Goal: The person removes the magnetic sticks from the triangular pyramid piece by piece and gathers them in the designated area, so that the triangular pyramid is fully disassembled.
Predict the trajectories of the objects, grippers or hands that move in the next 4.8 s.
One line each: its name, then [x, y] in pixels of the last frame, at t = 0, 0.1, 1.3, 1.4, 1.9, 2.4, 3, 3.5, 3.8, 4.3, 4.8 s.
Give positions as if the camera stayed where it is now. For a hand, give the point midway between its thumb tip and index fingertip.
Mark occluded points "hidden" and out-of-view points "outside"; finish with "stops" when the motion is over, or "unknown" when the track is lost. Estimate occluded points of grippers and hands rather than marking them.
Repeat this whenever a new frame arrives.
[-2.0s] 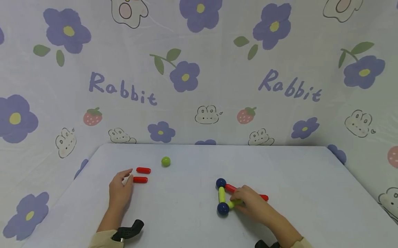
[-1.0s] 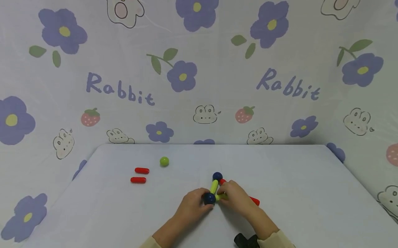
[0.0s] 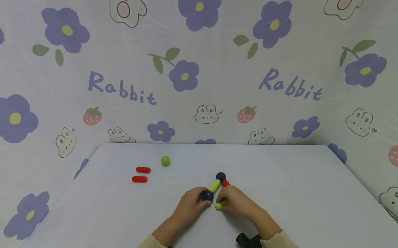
dark blue magnetic ball: [208, 196] [208, 196] [207, 196] [207, 196] [206, 197] [207, 198] [207, 198] [202, 198] [185, 197] [150, 189] [156, 185]
red magnetic stick: [226, 184] [226, 184] [230, 190] stops
left hand: [212, 189] [212, 189] [211, 188] [211, 188] [211, 189] [211, 190] [212, 191] [208, 191] [191, 190] [160, 183] [165, 179]
right hand: [220, 198] [220, 198] [213, 183] [213, 183] [213, 183] [212, 182] [220, 175] stops

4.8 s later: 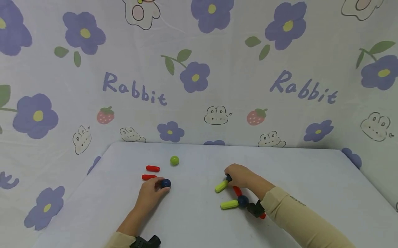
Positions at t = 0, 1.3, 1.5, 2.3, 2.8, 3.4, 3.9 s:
dark blue magnetic ball: [165, 184] [191, 163] stops
dark blue magnetic ball: [229, 178] [230, 179] [229, 179] [227, 192] [226, 205] [227, 208] [227, 209]
dark blue magnetic ball: [243, 201] [243, 201] [243, 201] [254, 206] [255, 206] stops
yellow-green magnetic stick: [221, 186] [222, 187] [222, 187] [214, 195] [213, 206] stops
yellow-green magnetic stick: [229, 205] [229, 205] [229, 205] [250, 217] [257, 226] hidden hidden
red magnetic stick: [262, 216] [262, 216] [262, 216] [266, 206] [268, 200] stops
left hand: [174, 178] [194, 157] [203, 163] [215, 190] [213, 199] stops
right hand: [228, 175] [229, 177] [229, 177] [227, 187] [227, 199] [224, 201] [224, 202]

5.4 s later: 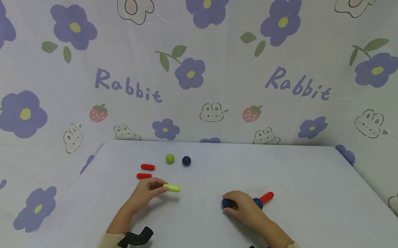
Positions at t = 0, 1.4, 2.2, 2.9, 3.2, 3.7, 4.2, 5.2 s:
dark blue magnetic ball: [227, 204] hidden [228, 204] [223, 204] [217, 208] [210, 212] stops
yellow-green magnetic stick: [172, 188] [141, 185] stops
yellow-green magnetic stick: hidden hidden [258, 226] [254, 222] [248, 226] [242, 231] stops
red magnetic stick: hidden hidden [240, 204] [237, 204] [231, 207] [224, 211] stops
red magnetic stick: [267, 198] [267, 198] [267, 198] [264, 195] [258, 197] [252, 200] stops
left hand: [175, 181] [146, 177] [145, 173] [181, 178] [203, 197] [213, 204] stops

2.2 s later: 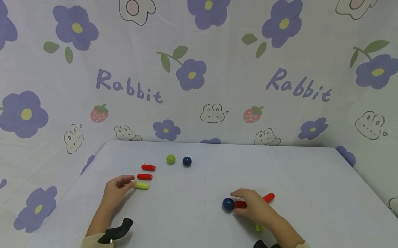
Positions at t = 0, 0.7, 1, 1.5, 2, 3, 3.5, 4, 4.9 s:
dark blue magnetic ball: [228, 205] [224, 205] [217, 208] [210, 213] [209, 216] [209, 215] [200, 208] [199, 202] [206, 173]
yellow-green magnetic stick: [259, 227] [255, 223] [249, 227] [243, 232] [243, 233] [241, 233] [248, 228] stops
red magnetic stick: [241, 205] [238, 205] [232, 208] [225, 212] [224, 214] [224, 214] [231, 209] stops
red magnetic stick: [268, 198] [265, 196] [259, 198] [253, 201] [249, 200] [251, 201] [259, 199] [259, 199] [262, 199]
left hand: [145, 174] [181, 179] [204, 198] [213, 205] [215, 207] [215, 207] [207, 201] [206, 194] [211, 168]
right hand: [232, 196] [237, 199] [231, 201] [225, 206] [223, 208] [223, 207] [231, 203] stops

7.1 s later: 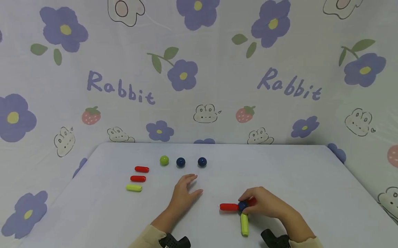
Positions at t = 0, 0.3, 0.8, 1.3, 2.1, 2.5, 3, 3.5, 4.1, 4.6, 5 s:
dark blue magnetic ball: [243, 206] [239, 205] [232, 204] [228, 205] [228, 206] [228, 206] [236, 201] stops
yellow-green magnetic stick: [244, 225] [236, 222] [227, 220] [218, 216] [214, 211] [214, 210] [199, 199] [179, 194] [134, 187] [127, 194] [129, 195]
red magnetic stick: [229, 207] [225, 204] [219, 201] [215, 200] [214, 202] [214, 201] [224, 196] stops
red magnetic stick: [252, 203] [248, 202] [242, 203] [238, 204] [238, 205] [238, 206] [247, 201] stops
left hand: [204, 177] [211, 193] [222, 213] [220, 209] [215, 203] [215, 203] [201, 193] [183, 184] [139, 179] [134, 183] [136, 185]
right hand: [239, 200] [235, 197] [229, 197] [225, 197] [225, 199] [225, 199] [233, 195] stops

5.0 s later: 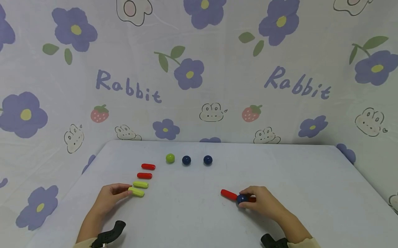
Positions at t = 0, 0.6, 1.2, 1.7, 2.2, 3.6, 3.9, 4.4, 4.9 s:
dark blue magnetic ball: [242, 200] [242, 199] [241, 201] [235, 206] [228, 212] hidden [220, 218] [223, 215] [223, 215]
red magnetic stick: [229, 195] [229, 194] [228, 195] [221, 201] [213, 209] [206, 216] [206, 217] [208, 215] [208, 215]
red magnetic stick: [252, 200] [252, 199] [251, 200] [245, 204] [239, 211] hidden [231, 217] [233, 214] [233, 214]
left hand: [142, 183] [143, 184] [135, 169] [173, 176] [191, 188] [205, 207] [205, 208] [208, 206] [208, 206]
right hand: [238, 193] [238, 193] [237, 194] [232, 198] [226, 204] unknown

